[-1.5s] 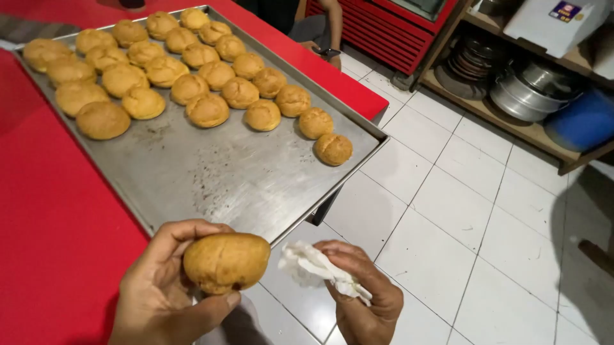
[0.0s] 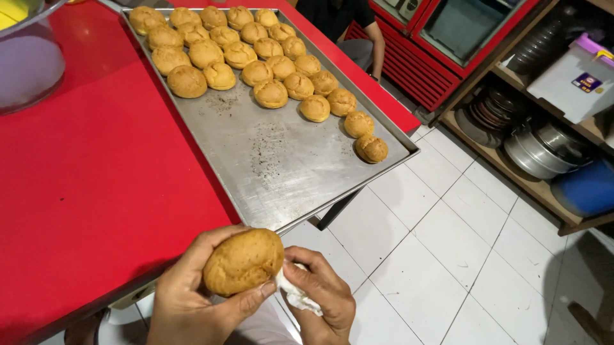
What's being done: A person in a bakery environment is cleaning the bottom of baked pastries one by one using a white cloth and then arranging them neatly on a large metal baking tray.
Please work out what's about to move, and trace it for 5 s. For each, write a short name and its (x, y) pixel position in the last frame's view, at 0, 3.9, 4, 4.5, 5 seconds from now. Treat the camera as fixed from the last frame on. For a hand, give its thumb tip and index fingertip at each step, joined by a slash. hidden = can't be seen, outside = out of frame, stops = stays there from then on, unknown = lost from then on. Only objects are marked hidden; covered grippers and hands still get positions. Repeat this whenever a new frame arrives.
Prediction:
white cloth: (296, 292) (341, 246) (351, 244) (350, 242) (337, 242)
large metal baking tray: (267, 120) (267, 120) (267, 120) (262, 123) (242, 127)
left hand: (276, 287)/(250, 233) (294, 270)/(285, 201) (302, 272)/(303, 220) (240, 268)/(241, 263) (242, 201)/(231, 190)
right hand: (281, 289)/(279, 265) (351, 258)/(348, 238) (360, 257)/(358, 238) (356, 253)/(355, 235) (343, 252)/(340, 234)

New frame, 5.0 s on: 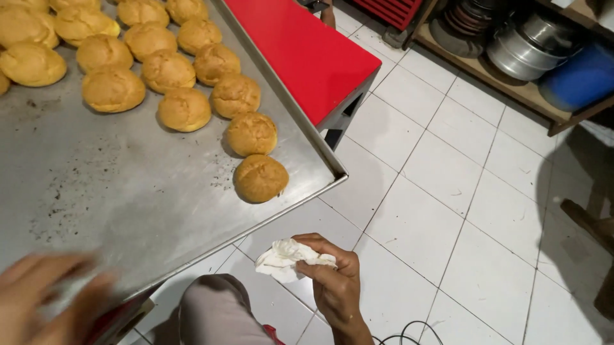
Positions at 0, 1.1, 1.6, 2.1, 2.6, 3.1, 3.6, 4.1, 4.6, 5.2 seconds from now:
white cloth: (290, 259) (305, 263) (217, 343) (239, 344) (259, 321) (258, 318) outside (250, 328) (287, 290) (335, 265)
oval golden baked pastry: (261, 178) (213, 250) (162, 302) outside outside outside outside (26, 294) (12, 319) (12, 319)
golden baked pastry: (251, 134) (251, 134) (251, 134) (251, 134) (251, 134) (251, 134) (251, 134) (251, 134) (251, 134) (272, 120)
left hand: (141, 251)/(130, 233) (207, 257)/(210, 213) (159, 301)/(161, 256) outside/(159, 279) outside/(153, 327) outside/(121, 327) outside/(154, 341) (64, 283)/(60, 242) (173, 190)/(152, 180) (295, 127)/(258, 112)
right hand: (299, 270)/(292, 247) (316, 284)/(318, 252) outside/(212, 323) outside/(222, 328) (279, 344)/(265, 301) (288, 341)/(273, 299) outside (263, 338)/(251, 312) (299, 301)/(287, 274) (342, 272)/(335, 252)

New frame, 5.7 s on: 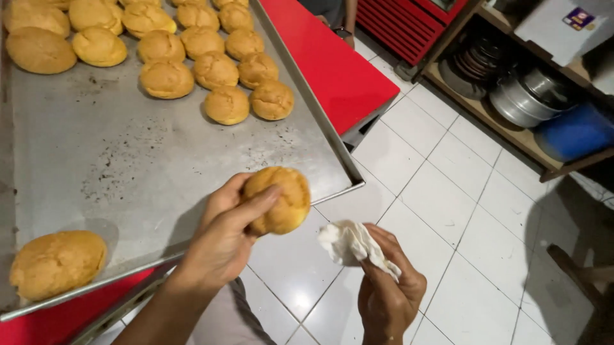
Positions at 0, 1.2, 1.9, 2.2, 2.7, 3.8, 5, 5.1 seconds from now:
white cloth: (353, 245) (288, 288) (279, 296) (301, 282) (306, 275) (308, 275) (323, 259) (322, 259)
golden baked pastry: (276, 199) (223, 296) (197, 336) (190, 212) (158, 230) stops
left hand: (277, 190)/(273, 179) (226, 292)/(231, 244) outside/(229, 286) (225, 203)/(201, 184) (32, 181)/(17, 213) (143, 190)/(150, 172) (248, 110)/(228, 101) (246, 108)/(228, 99)
right hand: (362, 260)/(366, 231) (285, 303)/(276, 273) (300, 314)/(280, 290) (319, 299)/(307, 275) (318, 291)/(310, 264) (321, 289)/(313, 264) (332, 268)/(324, 250) (328, 270)/(324, 248)

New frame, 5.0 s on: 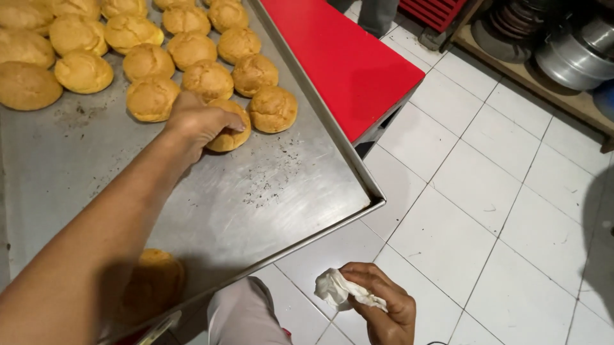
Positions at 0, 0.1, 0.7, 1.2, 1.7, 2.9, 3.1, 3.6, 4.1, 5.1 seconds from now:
white cloth: (341, 288) (339, 288) (310, 313) outside outside outside (314, 337) (330, 311) (351, 296) (354, 324)
small golden baked pastry: (226, 126) (229, 131) (244, 282) (231, 340) (223, 327) (197, 285) (214, 226) (213, 243) stops
golden baked pastry: (272, 109) (272, 109) (272, 109) (272, 109) (272, 109) (272, 109) (272, 109) (272, 109) (274, 107) (291, 258)
left hand: (247, 123)/(224, 115) (242, 123)/(223, 114) (226, 249)/(243, 242) (220, 312)/(230, 288) (219, 302)/(214, 268) (201, 277)/(185, 239) (230, 220)/(212, 189) (230, 196)/(224, 209) (295, 105)/(251, 95) (271, 238)/(260, 230)
right hand: (351, 299)/(341, 279) (347, 300)/(340, 276) (325, 339)/(323, 292) outside/(309, 314) outside/(271, 332) outside/(289, 339) outside/(317, 319) (333, 321)/(329, 293) (352, 300)/(349, 283) (348, 323)/(362, 302)

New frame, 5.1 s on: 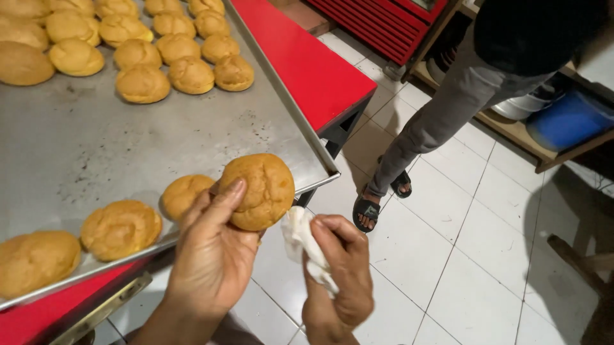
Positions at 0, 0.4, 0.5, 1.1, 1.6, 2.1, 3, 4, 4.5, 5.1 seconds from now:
white cloth: (305, 244) (270, 290) (287, 276) (303, 272) (263, 317) (312, 269) (269, 275) (285, 262) (283, 274) (313, 259)
golden baked pastry: (256, 192) (220, 215) (216, 231) (224, 265) (215, 301) (218, 290) (224, 260) (232, 280) (201, 194) (248, 178)
left hand: (241, 184)/(232, 179) (208, 210)/(200, 186) (209, 228)/(197, 195) (214, 297)/(207, 224) (220, 330)/(231, 259) (202, 308)/(212, 248) (193, 257)/(220, 217) (223, 278)/(234, 251) (201, 183)/(200, 169) (251, 169)/(260, 156)
right hand: (301, 246)/(311, 225) (274, 295)/(270, 269) (295, 289)/(300, 257) (315, 286)/(316, 256) (291, 326)/(257, 300) (327, 282)/(320, 249) (267, 276)/(256, 248) (283, 268)/(273, 246) (285, 273)/(278, 253) (317, 260)/(314, 242)

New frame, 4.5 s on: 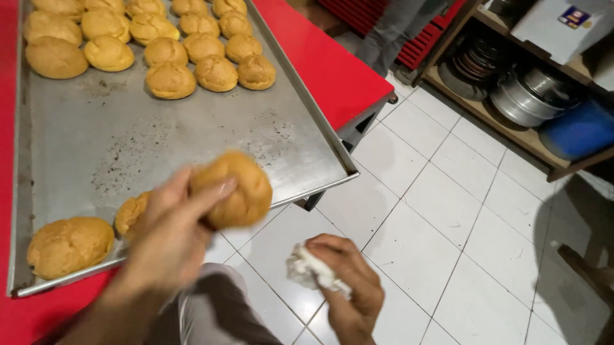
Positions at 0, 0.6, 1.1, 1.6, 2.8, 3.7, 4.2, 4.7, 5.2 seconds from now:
white cloth: (311, 269) (334, 257) (329, 248) (324, 245) (328, 244) (336, 252) (340, 236) (257, 273) (248, 291)
small golden baked pastry: (219, 195) (219, 195) (219, 195) (219, 195) (226, 211) (212, 207) stops
golden baked pastry: (233, 189) (271, 175) (272, 187) (268, 187) (263, 188) stops
golden baked pastry: (171, 80) (171, 80) (171, 80) (171, 80) (171, 80) (182, 88) (210, 118) (196, 256) (178, 315)
left hand: (234, 179)/(231, 165) (276, 167)/(283, 155) (263, 175)/(256, 180) (290, 174)/(290, 167) (236, 225)/(219, 217) (196, 80)/(164, 79) (222, 155)/(219, 117) (218, 275)/(205, 229) (186, 292)/(196, 250)
right hand: (312, 269)/(306, 249) (338, 259)/(336, 241) (335, 254)/(333, 237) (332, 251)/(329, 234) (335, 250)/(331, 232) (338, 253)/(336, 239) (345, 245)/(349, 221) (273, 277)/(247, 252) (248, 298)/(230, 271)

